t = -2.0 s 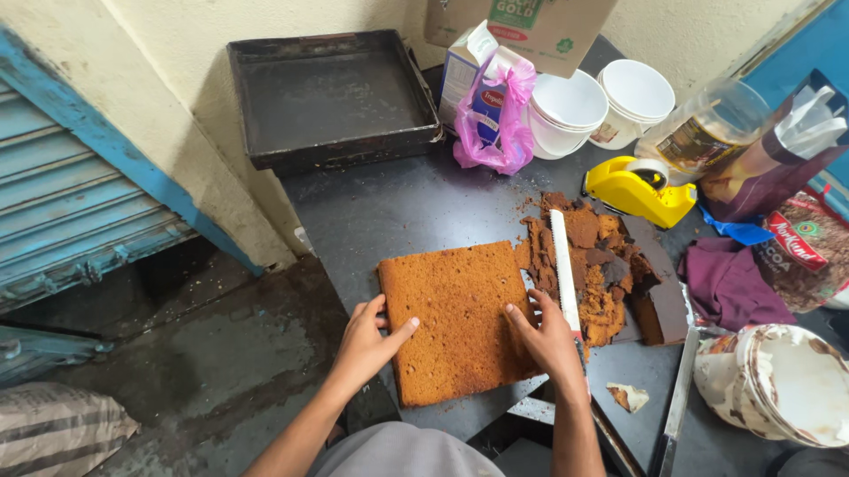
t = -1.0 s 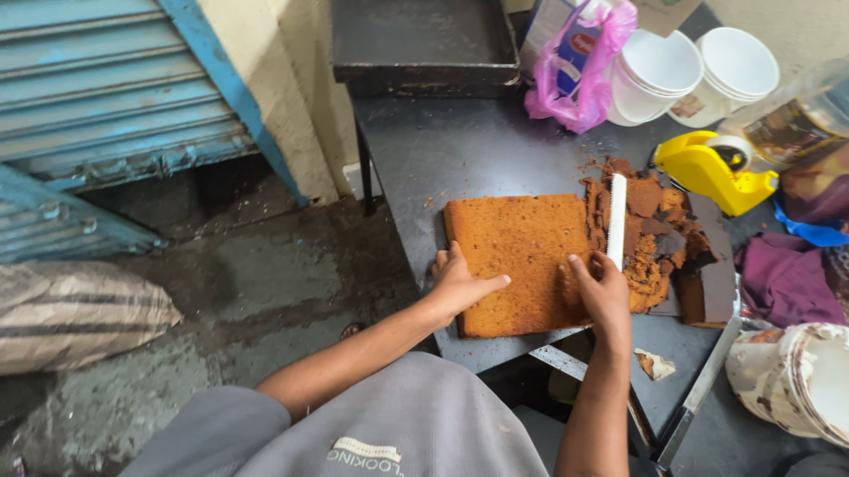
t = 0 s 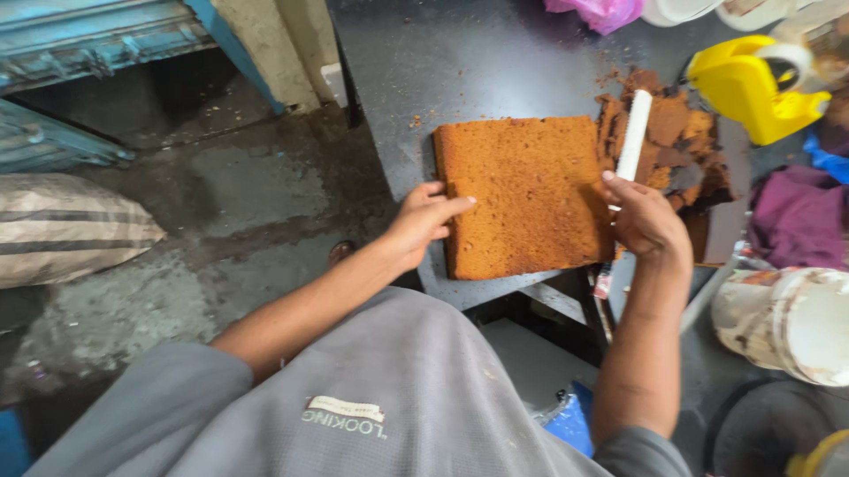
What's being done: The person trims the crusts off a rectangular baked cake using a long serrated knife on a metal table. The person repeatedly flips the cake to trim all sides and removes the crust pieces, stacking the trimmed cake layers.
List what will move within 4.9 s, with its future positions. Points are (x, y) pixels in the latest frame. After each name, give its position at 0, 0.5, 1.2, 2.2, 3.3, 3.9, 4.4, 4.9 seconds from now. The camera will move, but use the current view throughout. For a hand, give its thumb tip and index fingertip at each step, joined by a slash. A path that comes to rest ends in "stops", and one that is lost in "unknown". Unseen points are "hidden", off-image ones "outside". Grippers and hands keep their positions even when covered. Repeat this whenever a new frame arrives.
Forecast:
square cake layer with browned top: (524, 196) (512, 202) (420, 79) (420, 79) (420, 79) (420, 79) (420, 79) hidden
square golden cake layer: hidden (514, 281) (514, 281) (541, 202) (569, 213) (584, 203) (477, 65) (449, 49)
left hand: (470, 202)/(448, 188) (469, 211)/(455, 176) (344, 106)/(315, 78) (491, 185)/(473, 143) (500, 234)/(519, 207) (500, 205)/(521, 171) (434, 65)/(427, 40) (391, 33)/(369, 8)
right hand: (615, 176)/(609, 190) (570, 196)/(574, 155) (570, 95)/(587, 77) (598, 209)/(608, 183) (648, 257)/(642, 228) (660, 216)/(642, 177) (553, 64)/(564, 30) (538, 43)/(556, 13)

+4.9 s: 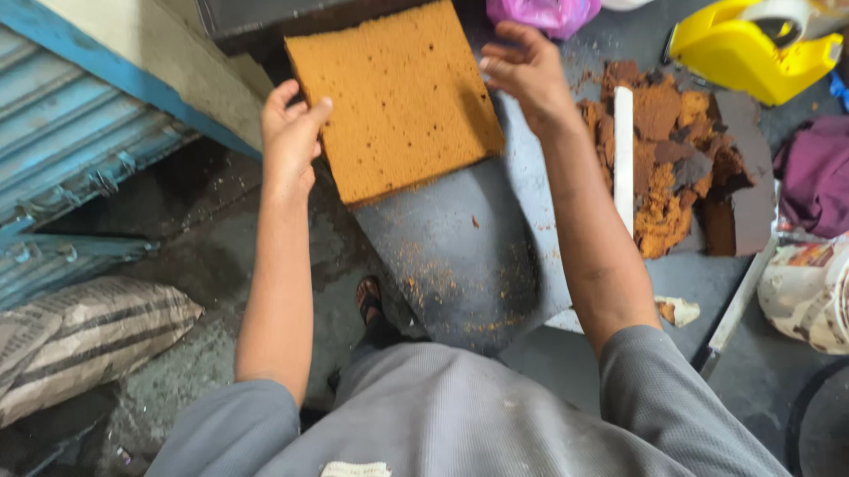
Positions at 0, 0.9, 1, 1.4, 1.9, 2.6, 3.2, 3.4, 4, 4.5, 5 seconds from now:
long serrated knife: (624, 186) (641, 149) (613, 146) (535, 328) (587, 177) (621, 180) (621, 180) (621, 180) (621, 180) (606, 179) (570, 192)
long cake strip with dark crust: (742, 175) (742, 175) (742, 175) (742, 175) (742, 175) (728, 166) (713, 148) (767, 150) (483, 215) (483, 220) (456, 233)
left hand: (329, 105)/(302, 84) (329, 205)/(316, 185) (300, 231)/(290, 214) (292, 229)/(284, 212) (334, 222)/(328, 203) (414, 243)/(410, 228) (414, 238)/(417, 231) (424, 241)/(422, 231) (445, 292)/(423, 238) (467, 280)/(451, 206) (463, 262)/(454, 231)
right hand: (488, 68)/(501, 28) (642, 229)/(657, 216) (614, 231)/(628, 232) (463, 331)/(467, 327) (598, 245)/(607, 250) (741, 137)/(772, 128) (710, 131)/(746, 111) (770, 127)/(818, 96) (563, 214)/(604, 178) (598, 246)/(622, 230) (563, 260)/(565, 251)

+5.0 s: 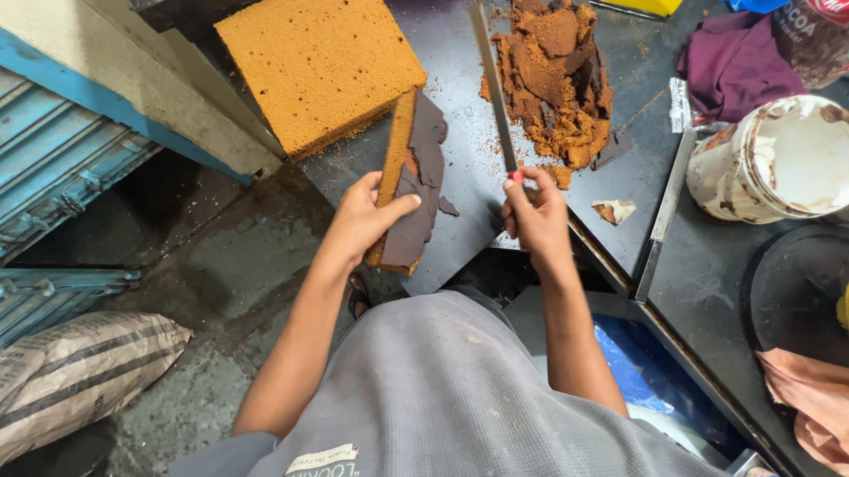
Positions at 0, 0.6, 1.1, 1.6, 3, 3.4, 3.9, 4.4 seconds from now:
long serrated knife: (501, 119) (503, 162) (431, 243) (495, 169) (471, 144) (481, 136) stops
long cake strip with dark crust: (407, 180) (362, 209) (336, 214) (395, 186) (444, 159) (454, 151) stops
left hand: (414, 200)/(404, 178) (377, 225)/(339, 199) (347, 219)/(322, 204) (419, 198)/(368, 170) (442, 118)/(429, 79) (447, 113)/(435, 76) stops
right hand: (507, 181)/(510, 175) (504, 218)/(524, 192) (475, 274)/(473, 260) (502, 207)/(507, 191) (488, 206)/(494, 181) (495, 198)/(499, 174) (489, 192)/(495, 170) (493, 194)/(496, 177)

